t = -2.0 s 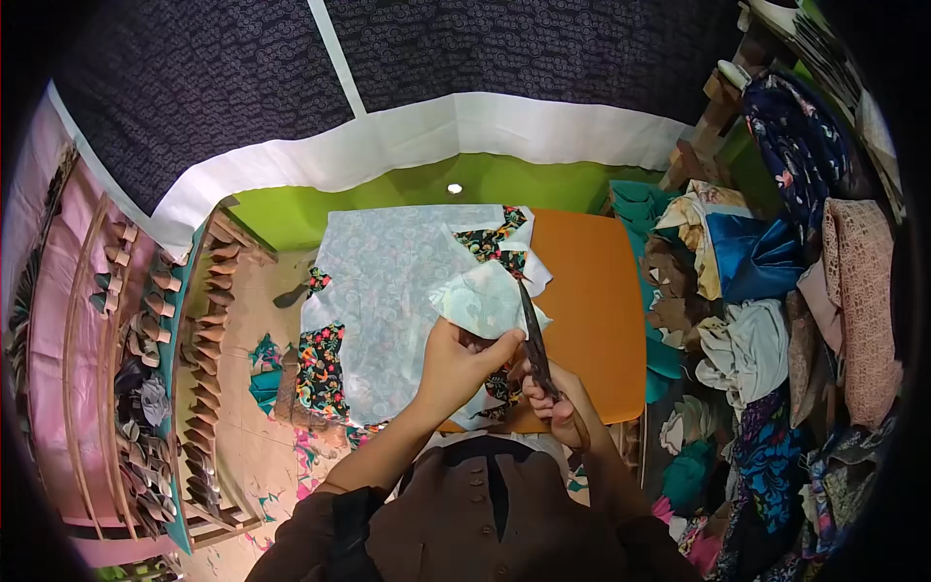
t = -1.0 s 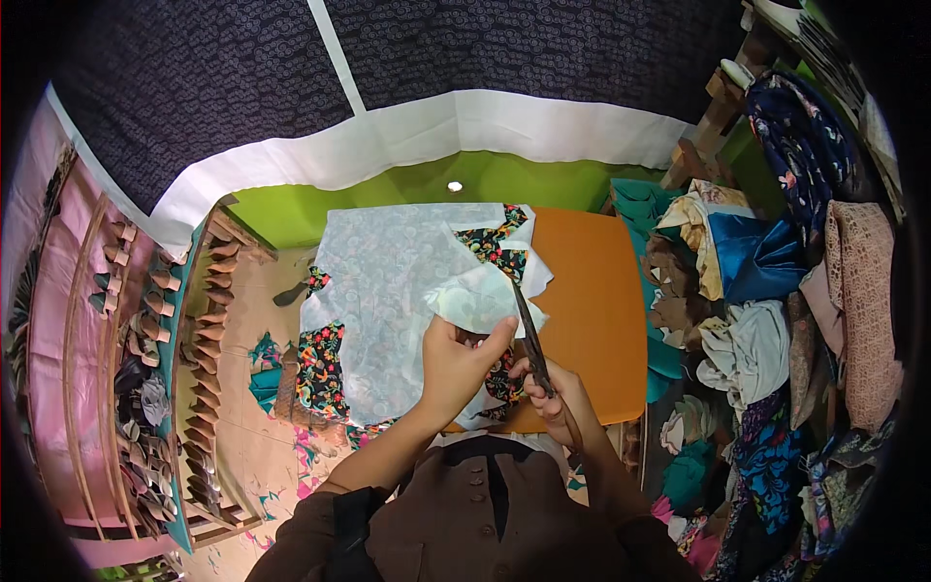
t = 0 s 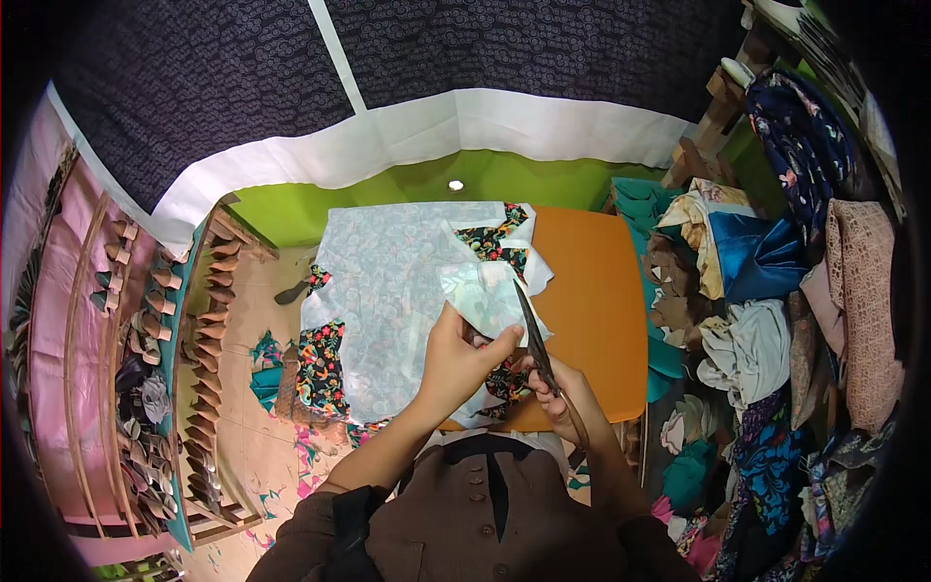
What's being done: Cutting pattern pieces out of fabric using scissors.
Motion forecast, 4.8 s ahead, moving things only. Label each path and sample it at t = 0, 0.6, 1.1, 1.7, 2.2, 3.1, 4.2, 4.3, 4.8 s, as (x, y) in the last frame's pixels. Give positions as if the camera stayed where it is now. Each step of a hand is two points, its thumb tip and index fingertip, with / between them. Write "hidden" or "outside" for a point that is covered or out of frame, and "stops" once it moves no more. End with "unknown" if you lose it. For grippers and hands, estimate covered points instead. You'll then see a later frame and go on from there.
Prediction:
small pale fabric piece: (484, 298) (487, 296) (488, 298) (497, 303) (500, 313) (500, 315) (514, 325) stops
left hand: (516, 329)/(493, 291) (511, 320)/(489, 282) (513, 325)/(487, 280) (521, 334)/(491, 279) (511, 325)/(507, 317) (512, 331)/(511, 328) (516, 334)/(510, 335) stops
right hand: (559, 388)/(519, 369) (553, 394)/(519, 377) (555, 394)/(520, 377) (558, 401)/(526, 379) (544, 412)/(523, 381) (558, 396)/(525, 388) (552, 406)/(524, 377) (559, 400)/(524, 378) (565, 406)/(523, 379)

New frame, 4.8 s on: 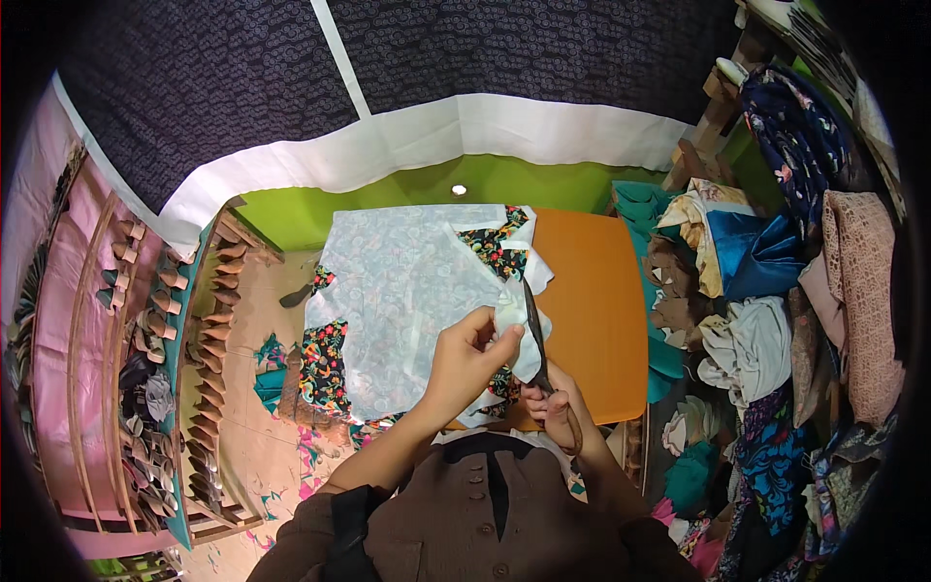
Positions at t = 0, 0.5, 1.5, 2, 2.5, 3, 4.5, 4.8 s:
large metal scissors: (543, 365) (544, 367) (536, 366) (536, 366) (539, 366) (536, 366) (525, 376) (532, 371)
right hand: (561, 397)/(521, 374) (564, 404)/(524, 367) (567, 399)/(519, 379) (560, 404)/(516, 385) (558, 403)/(517, 372) (558, 398)/(519, 368) (533, 400)/(511, 373) (540, 401)/(518, 359)

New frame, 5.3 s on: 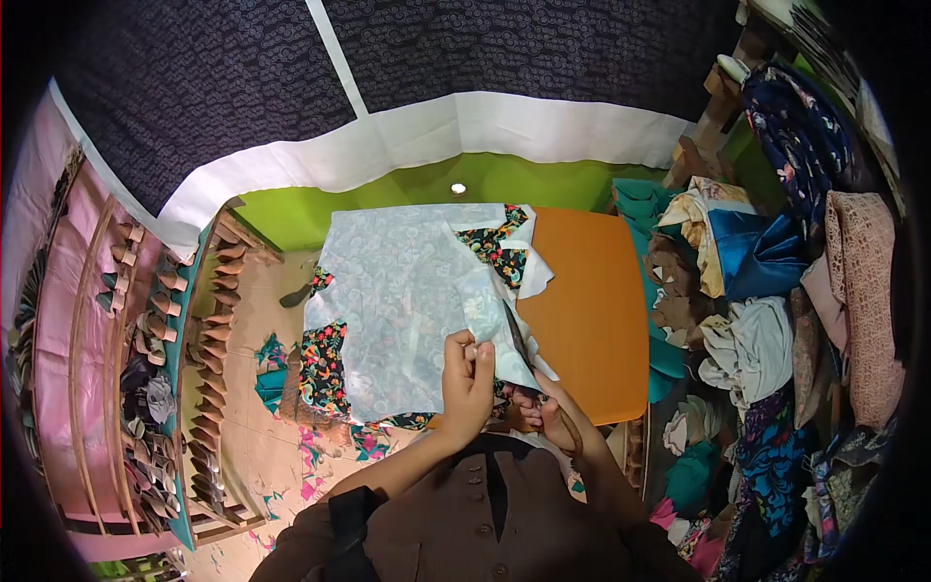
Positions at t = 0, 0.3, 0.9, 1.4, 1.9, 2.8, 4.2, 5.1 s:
left hand: (484, 347)/(478, 338) (511, 349)/(498, 340) (514, 347)/(502, 361) (511, 350)/(500, 365) (511, 347)/(507, 356) (500, 334)/(489, 354) (510, 348)/(493, 362) (511, 348)/(486, 365)
right hand: (538, 388)/(509, 379) (539, 405)/(519, 359) (548, 408)/(518, 364) (550, 405)/(511, 395) (552, 405)/(518, 364) (549, 393)/(512, 375) (553, 408)/(509, 384) (561, 401)/(509, 381)

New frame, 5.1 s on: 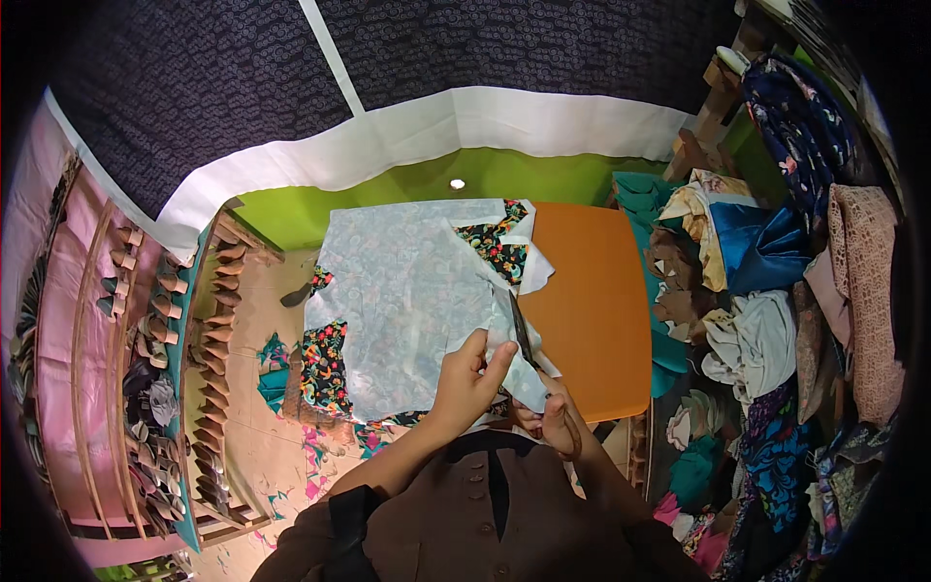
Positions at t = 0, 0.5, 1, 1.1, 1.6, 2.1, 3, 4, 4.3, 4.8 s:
small pale fabric piece: (503, 336) (504, 336) (504, 344) (504, 340) (496, 339) (496, 337) (493, 337) (483, 327) (481, 321) (481, 319)
left hand: (513, 346)/(488, 363) (516, 349)/(492, 364) (505, 347)/(493, 359) (509, 350)/(500, 359) (504, 350)/(501, 348) (504, 349)/(502, 346) (500, 347)/(496, 351) (486, 335)/(470, 354) (489, 338)/(483, 343) (505, 348)/(481, 352)
right hand: (563, 400)/(511, 379) (566, 400)/(510, 380) (549, 416)/(512, 368) (552, 412)/(515, 371) (538, 413)/(509, 373) (539, 414)/(503, 389) (538, 401)/(498, 389) (525, 390)/(509, 373) (527, 409)/(506, 373) (556, 407)/(508, 386)

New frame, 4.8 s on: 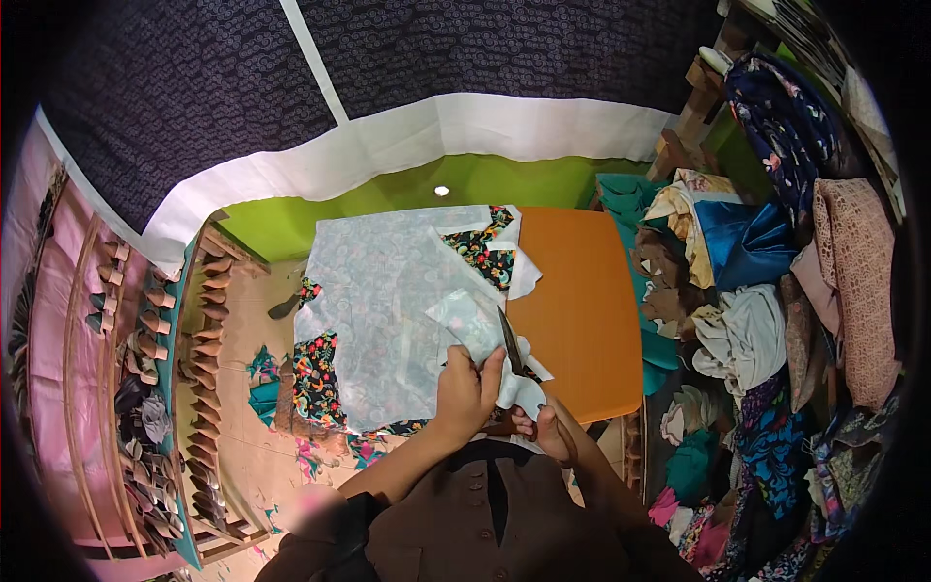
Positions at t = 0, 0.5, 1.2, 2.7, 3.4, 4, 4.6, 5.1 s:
small pale fabric piece: (473, 326) (485, 319) (485, 320) (492, 313) (473, 338) stops
left hand: (498, 354)/(474, 359) (514, 349)/(488, 356) (519, 352)/(491, 361) (510, 346)/(505, 332) (505, 344)/(502, 346) (504, 343)/(498, 352) (506, 344)/(490, 370) (506, 348)/(495, 366)
right hand: (552, 410)/(502, 392) (552, 409)/(511, 379) (556, 412)/(513, 384) (549, 415)/(522, 365) (546, 409)/(517, 380) (531, 411)/(516, 385) (538, 402)/(516, 389) (530, 404)/(512, 385)

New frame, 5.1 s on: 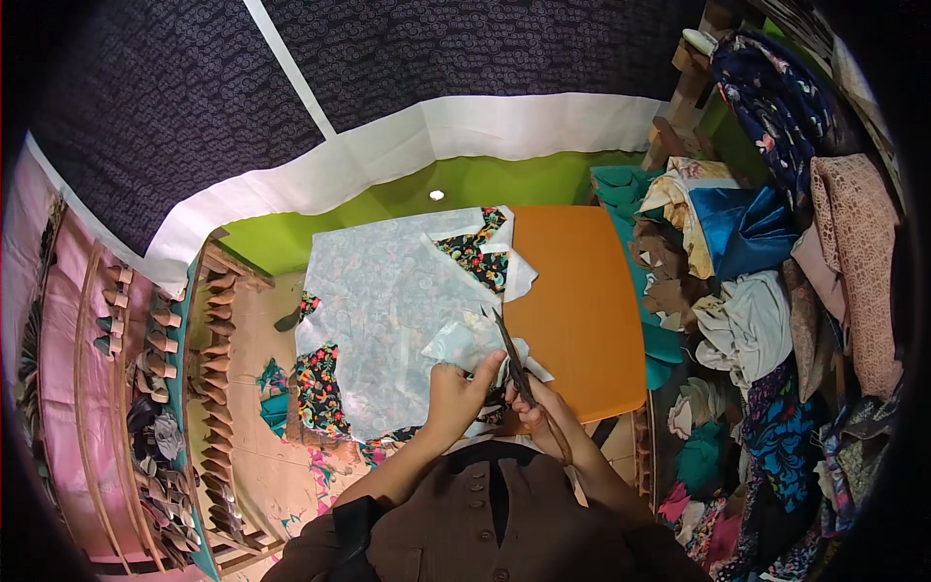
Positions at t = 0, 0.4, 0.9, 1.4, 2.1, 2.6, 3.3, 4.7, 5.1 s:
large metal scissors: (521, 378) (520, 380) (518, 378) (515, 378) (514, 377) (516, 375) (519, 375) (545, 363) (580, 347)
small pale fabric piece: (465, 339) (463, 338) (466, 336) (462, 337) (459, 340) (462, 342) (467, 341) (466, 346) (479, 353)
left hand: (498, 353)/(488, 372) (496, 351)/(482, 381) (497, 352)/(481, 382) (494, 348)/(489, 369) (490, 344)/(491, 370) (494, 347)/(493, 365) (499, 352)/(496, 372) (454, 333)/(485, 331) (435, 336)/(457, 333)
right hand: (522, 410)/(507, 390) (536, 412)/(507, 404) (543, 404)/(505, 406) (536, 407)/(508, 398) (532, 421)/(502, 398) (534, 417)/(508, 400) (535, 410)/(510, 402) (531, 368)/(531, 365) (550, 353)/(563, 333)

